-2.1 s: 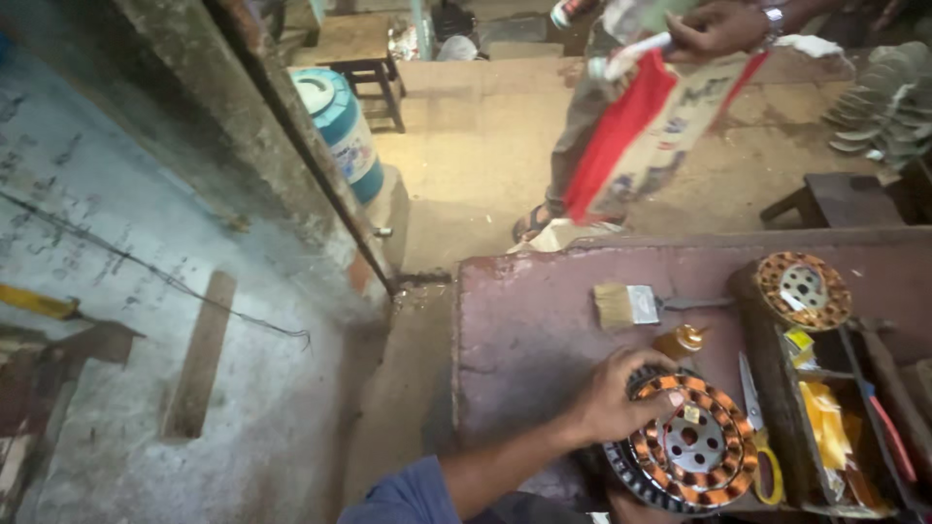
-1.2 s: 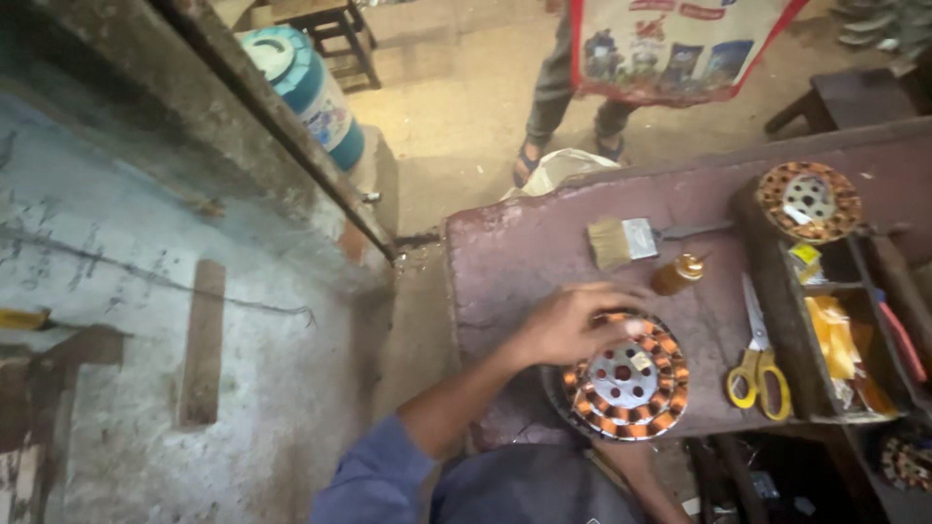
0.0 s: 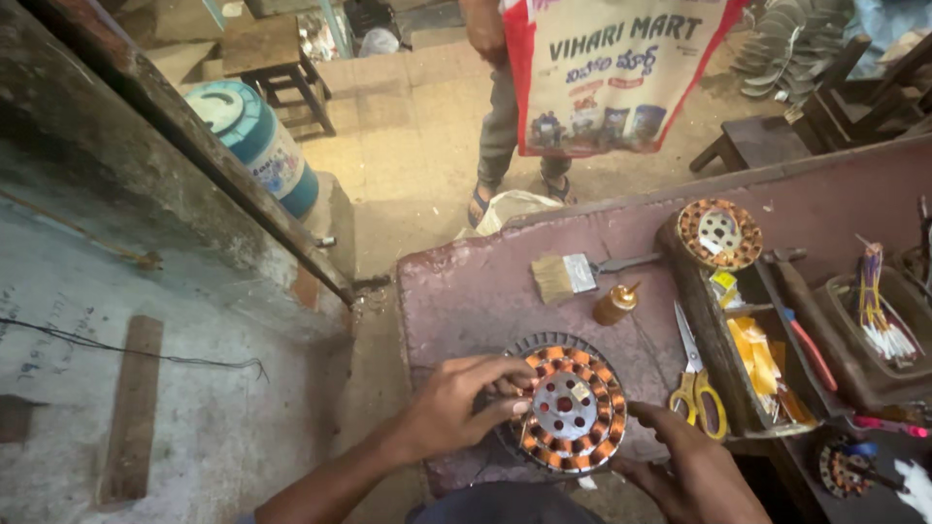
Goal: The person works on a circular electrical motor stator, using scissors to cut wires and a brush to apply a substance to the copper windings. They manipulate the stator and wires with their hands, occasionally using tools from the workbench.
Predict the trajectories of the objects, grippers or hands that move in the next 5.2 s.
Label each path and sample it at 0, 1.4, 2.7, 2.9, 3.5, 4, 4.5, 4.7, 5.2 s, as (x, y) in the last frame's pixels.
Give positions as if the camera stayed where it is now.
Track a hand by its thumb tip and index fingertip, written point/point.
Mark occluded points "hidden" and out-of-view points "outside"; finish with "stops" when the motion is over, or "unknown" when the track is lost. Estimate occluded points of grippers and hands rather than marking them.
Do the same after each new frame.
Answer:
copper-wound stator with yellow sticker: (566, 406) (608, 398) (615, 398) stops
black ribbed spool stand: (550, 399) (584, 403) (594, 402) stops
left hand: (522, 405)/(529, 374) (551, 405)/(523, 367) (603, 460)/(594, 424) (593, 437)/(582, 422) (570, 466)/(569, 433) (564, 466)/(577, 451) (570, 457)/(577, 432) (573, 436)/(574, 414) (601, 426)/(601, 407)
right hand: (612, 464)/(628, 398) (696, 327)/(605, 332) (614, 447)/(628, 439) (616, 450)/(629, 444) (613, 454)/(629, 452) (611, 458)/(629, 452) (646, 485)/(659, 477) (647, 497)/(671, 484) (628, 484)/(641, 473)

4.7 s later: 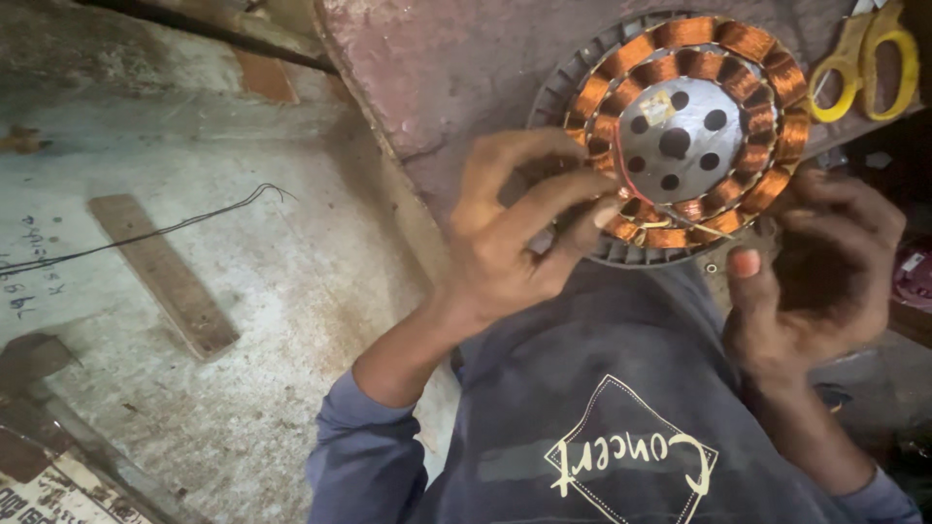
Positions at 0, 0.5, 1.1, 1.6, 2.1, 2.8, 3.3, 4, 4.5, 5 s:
copper-wound stator with yellow sticker: (684, 135) (683, 129) (674, 117) (662, 115) (664, 111) (659, 110) (677, 113) (670, 95) (627, 100) (678, 108)
yellow-handled scissors: (868, 36) (868, 36) (852, 35) (865, 102) (766, 66) (764, 36) stops
left hand: (615, 206)/(611, 177) (660, 183)/(657, 153) (702, 205)/(708, 173) (702, 196)/(706, 169) (720, 186)/(714, 166) (669, 181)/(672, 150) (678, 178)/(673, 145) (631, 75)/(611, 25) (577, 74)/(536, 45) (551, 124)/(548, 54)
right hand: (744, 254)/(786, 219) (711, 239)/(733, 217) (832, 92)/(874, 81) (855, 162)/(838, 147) (731, 129)/(776, 120) outside outside outside unknown

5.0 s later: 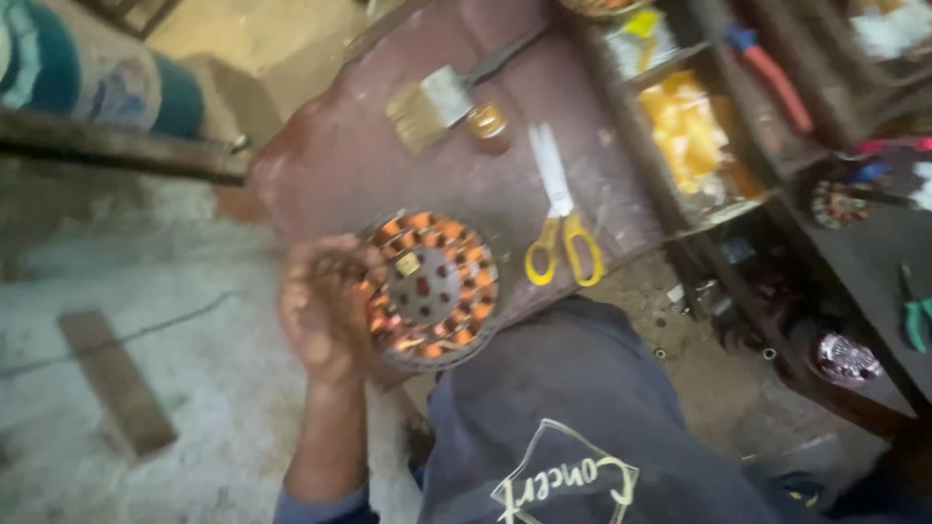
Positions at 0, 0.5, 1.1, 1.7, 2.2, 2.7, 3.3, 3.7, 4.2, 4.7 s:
copper-wound stator with yellow sticker: (427, 284) (398, 288) (368, 297) (375, 298) (387, 298) (389, 302) (386, 302) (370, 305) (372, 304) (377, 313)
yellow-handled scissors: (561, 215) (564, 215) (631, 328) (509, 311) (508, 312) (496, 314) (484, 349) (520, 229) (214, 357) (214, 357)
left hand: (303, 307)/(343, 248) (309, 303)/(319, 281) (379, 328)/(388, 306) (408, 335)/(404, 307) (420, 342)/(414, 310) (420, 341)/(412, 318) (408, 340)/(413, 317) (397, 342)/(403, 321) (415, 334)/(408, 312) (422, 332)/(400, 324)
right hand: (858, 216)/(872, 210) (557, 265)/(586, 257) (627, 391)/(641, 337) (541, 379)/(555, 308) (546, 367)/(568, 325) (551, 326)/(569, 320) (512, 353)/(558, 302) (560, 255)/(575, 247) (432, 325)/(397, 297) (469, 302)/(461, 291)

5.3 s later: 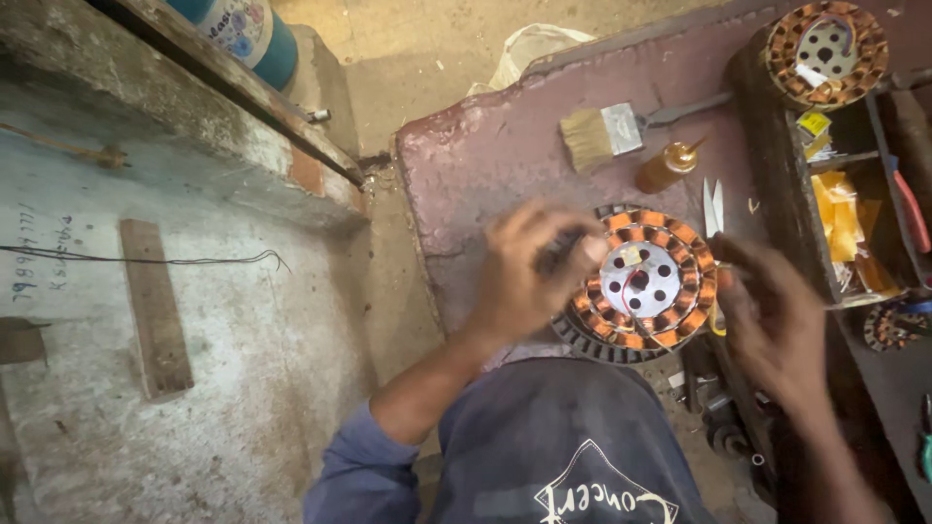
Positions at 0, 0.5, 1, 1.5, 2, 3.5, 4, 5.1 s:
copper-wound stator with yellow sticker: (642, 279) (628, 277) (634, 275) (637, 272) (638, 266) (643, 266) (632, 278) (663, 262)
black ribbed spool stand: (623, 291) (614, 293) (624, 297) (626, 286) (630, 282) (661, 275) (673, 280) (648, 266)
yellow-handled scissors: (715, 247) (715, 247) (715, 247) (715, 247) (715, 247) (715, 247) outside (712, 345)
left hand: (600, 254)/(596, 238) (576, 233)/(589, 216) (569, 275)/(565, 245) (573, 273)/(565, 241) (570, 272)/(562, 236) (620, 345)/(584, 275) (612, 353)/(576, 284) (627, 357)/(599, 280)
right hand: (717, 275)/(722, 238) (726, 246)/(672, 221) (746, 206)/(658, 216) (699, 359)/(724, 346) (647, 328)/(674, 321) (680, 350)/(685, 339) (744, 257)/(767, 264) (744, 410)/(744, 405)

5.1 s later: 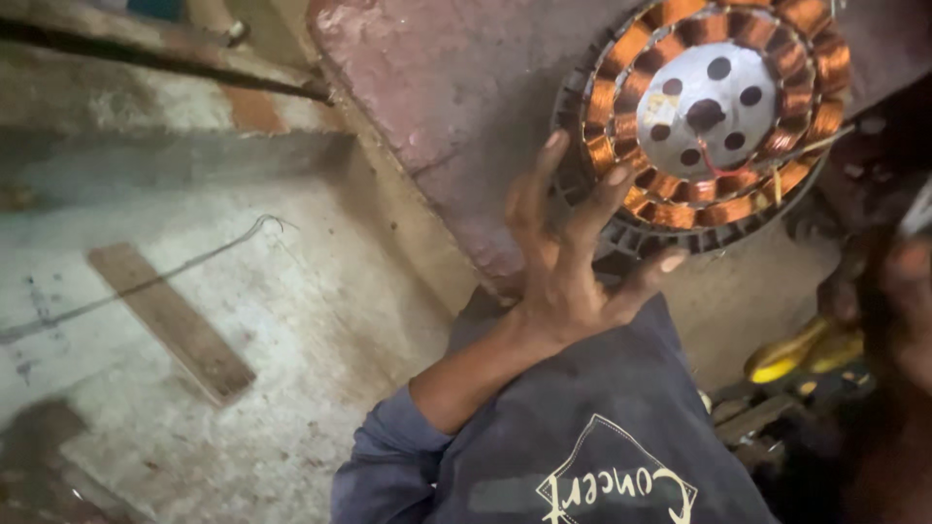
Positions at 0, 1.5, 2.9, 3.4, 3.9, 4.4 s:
copper-wound stator with yellow sticker: (711, 108) (682, 145) (678, 150) (699, 141) (676, 154) (655, 166)
yellow-handled scissors: (852, 306) (751, 277) (753, 279) hidden hidden hidden
thin black twin-lead wire: (151, 281) (151, 281) (151, 281) (151, 281) (151, 281) (87, 328)
left hand: (681, 260)/(614, 174) (691, 279)/(601, 184) (686, 292)/(600, 191) (694, 289)/(618, 178) (363, 195)/(319, 187) (212, 268)/(226, 274)
right hand: (850, 245)/(848, 237) (739, 298)/(746, 256) (734, 314)/(736, 267) (820, 146)/(866, 84) (658, 110)/(683, 71) (595, 213)/(611, 183)

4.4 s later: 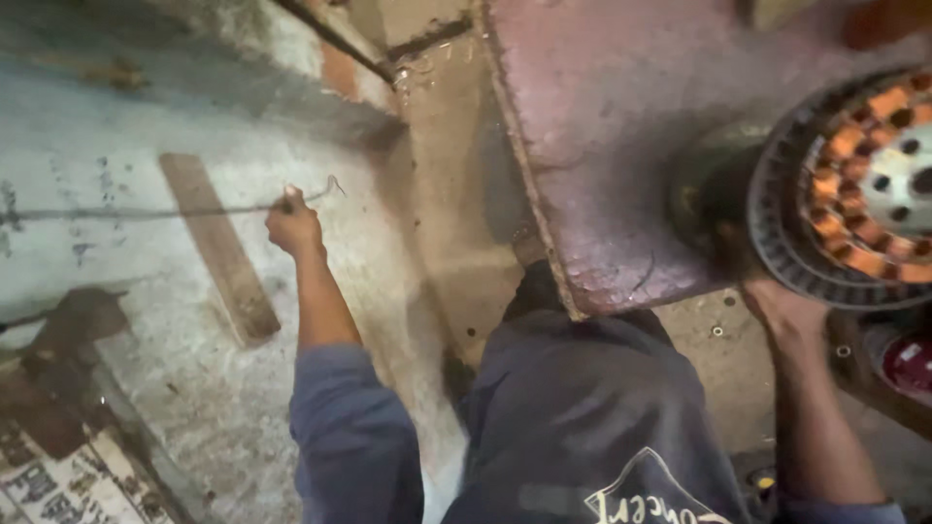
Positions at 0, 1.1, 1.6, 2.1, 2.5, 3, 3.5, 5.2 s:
thin black twin-lead wire: (182, 213) (651, 335) (576, 358) (570, 358) (574, 345) (588, 353) (595, 355) (502, 401)
left hand: (288, 185)/(298, 194) (594, 332)/(620, 301) (788, 424)/(791, 419) (795, 409)/(781, 398) (792, 403)/(774, 393) (795, 372)/(777, 353) (819, 342)/(796, 324) unknown
right hand: (728, 244)/(756, 218) (613, 353)/(600, 354) (775, 452)/(761, 411) (898, 459)/(895, 438) (915, 448)/(917, 442) (880, 411)/(900, 402) (893, 417)/(926, 401) (858, 421)/(887, 398)

